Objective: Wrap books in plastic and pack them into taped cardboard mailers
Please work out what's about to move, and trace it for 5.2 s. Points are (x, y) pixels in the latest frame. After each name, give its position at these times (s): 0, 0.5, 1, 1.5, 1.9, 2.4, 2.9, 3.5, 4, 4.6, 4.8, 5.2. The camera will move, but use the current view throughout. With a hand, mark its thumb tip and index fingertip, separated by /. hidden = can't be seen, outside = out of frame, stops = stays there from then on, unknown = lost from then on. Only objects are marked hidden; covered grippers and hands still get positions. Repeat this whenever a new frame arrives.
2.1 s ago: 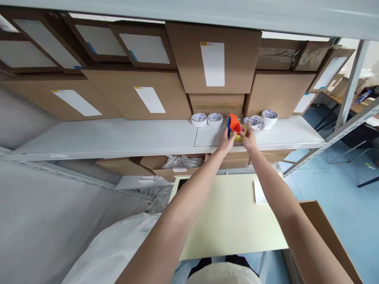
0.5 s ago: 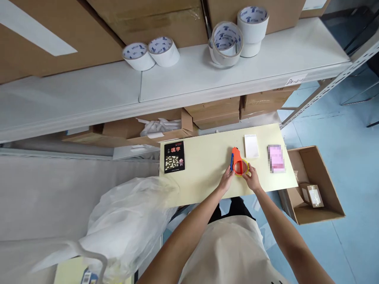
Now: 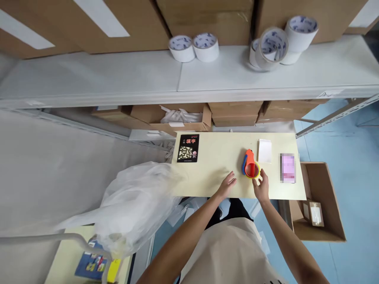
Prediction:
translucent plastic wrapping sheet: hidden hidden hidden (34, 261) (49, 250) (181, 179) (201, 177) (209, 178) (200, 179) (195, 181) stops
black crossword book: (188, 148) (188, 148) (188, 148) (188, 148) (188, 148) (188, 148) (188, 148) (188, 148) (188, 148) (188, 149) (188, 148) (205, 165)
left hand: (237, 178)/(234, 172) (181, 221)/(183, 207) (101, 223)/(82, 219) (77, 232)/(51, 216) (89, 246)/(124, 197) (166, 169)/(166, 171) (199, 172)/(201, 159) (206, 191)/(210, 176) (195, 177)/(196, 170) (181, 157)/(183, 153) (177, 157)/(180, 152) (192, 176)/(197, 170)
right hand: (253, 178)/(260, 169) (204, 201)/(205, 191) (117, 224)/(108, 221) (71, 227)/(84, 218) (109, 204)/(129, 197) (218, 162)/(219, 159) unknown

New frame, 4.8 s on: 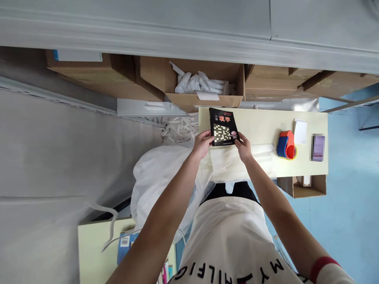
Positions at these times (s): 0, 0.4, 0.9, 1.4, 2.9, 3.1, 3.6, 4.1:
translucent plastic wrapping sheet: (240, 163) (240, 163) (240, 163) (240, 163) (242, 156) (242, 156) (241, 156) (255, 156)
black crossword book: (224, 127) (251, 148) (263, 160) (263, 160) (251, 157) (251, 157) (249, 157) (261, 157)
left hand: (216, 137)/(215, 132) (240, 159)/(239, 151) (252, 169)/(252, 163) (250, 169)/(251, 159) (236, 159)/(235, 159) (238, 162)/(236, 157) (242, 166)/(238, 158) (251, 159)/(251, 158)
right hand: (234, 140)/(235, 133) (259, 159)/(261, 156) (269, 167)/(272, 166) (267, 163)/(271, 156) (247, 161)/(245, 159) (245, 162)/(244, 160) (254, 165)/(256, 158) (265, 163)/(264, 157)

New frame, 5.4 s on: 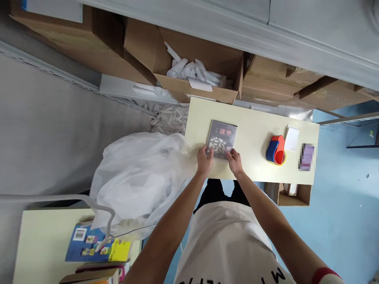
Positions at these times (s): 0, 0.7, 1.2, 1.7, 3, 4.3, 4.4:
translucent plastic wrapping sheet: (221, 140) (210, 121) stops
black crossword book: (221, 140) (210, 121) stops
left hand: (212, 148)/(209, 146) (203, 135)/(198, 130) (212, 155)/(206, 150) (217, 206)/(211, 198) outside outside outside
right hand: (225, 150)/(226, 149) (215, 138)/(219, 132) (235, 172)/(237, 162) (229, 192)/(226, 184) outside outside outside

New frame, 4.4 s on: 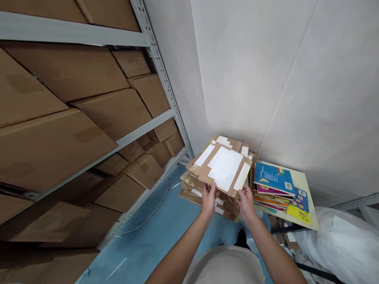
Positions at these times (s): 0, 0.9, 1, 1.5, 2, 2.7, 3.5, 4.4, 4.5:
cardboard mailer box with white labels: (222, 166) (297, 236) (349, 274) outside outside hidden outside outside outside
left hand: (214, 182)/(211, 179) (268, 214)/(263, 208) (305, 238)/(296, 229) outside outside outside outside outside outside
right hand: (238, 189)/(239, 185) (355, 272)/(352, 260) outside outside unknown

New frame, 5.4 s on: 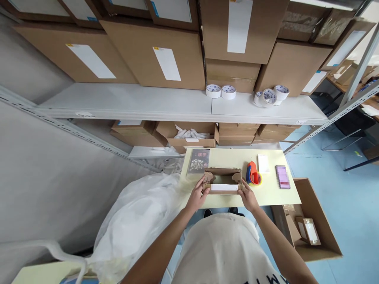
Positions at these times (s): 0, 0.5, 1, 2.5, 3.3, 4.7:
orange and blue tape dispenser: (253, 174) (253, 174) (253, 174) (254, 173) (246, 180) (246, 183)
cardboard mailer box with white labels: (223, 181) (225, 179) (225, 181) (229, 181) (234, 188) (233, 185)
left hand: (208, 188)/(210, 183) (207, 187)/(206, 177) (207, 186)/(204, 175) (235, 195)/(233, 176) (231, 173)/(235, 172) (216, 182)/(216, 182)
right hand: (238, 190)/(235, 186) (239, 184)/(246, 168) (240, 183)/(238, 176) (259, 180)/(259, 173) (250, 171)/(255, 179) (247, 176)/(253, 183)

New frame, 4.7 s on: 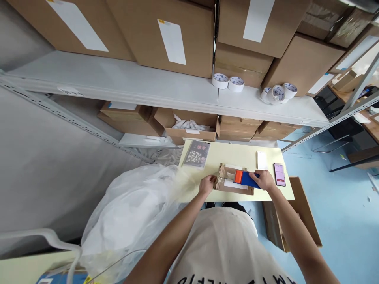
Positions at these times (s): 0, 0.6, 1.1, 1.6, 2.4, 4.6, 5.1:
orange and blue tape dispenser: (246, 179) (248, 178) (257, 178) (254, 177) (255, 177) (263, 184) (263, 184)
cardboard mailer box with white labels: (232, 180) (235, 180) (236, 177) (229, 177) (225, 177) stops
left hand: (216, 176)/(216, 177) (229, 197)/(225, 166) (223, 189)/(229, 168) (225, 192)/(225, 169) (243, 191)/(244, 181) (217, 168)/(214, 164) (208, 183)/(209, 175)
right hand: (249, 172)/(254, 180) (251, 173)/(254, 180) (259, 173)/(265, 181) (254, 172)/(258, 178) (254, 177)/(259, 178) (246, 171)/(244, 167) (243, 186)/(241, 183)

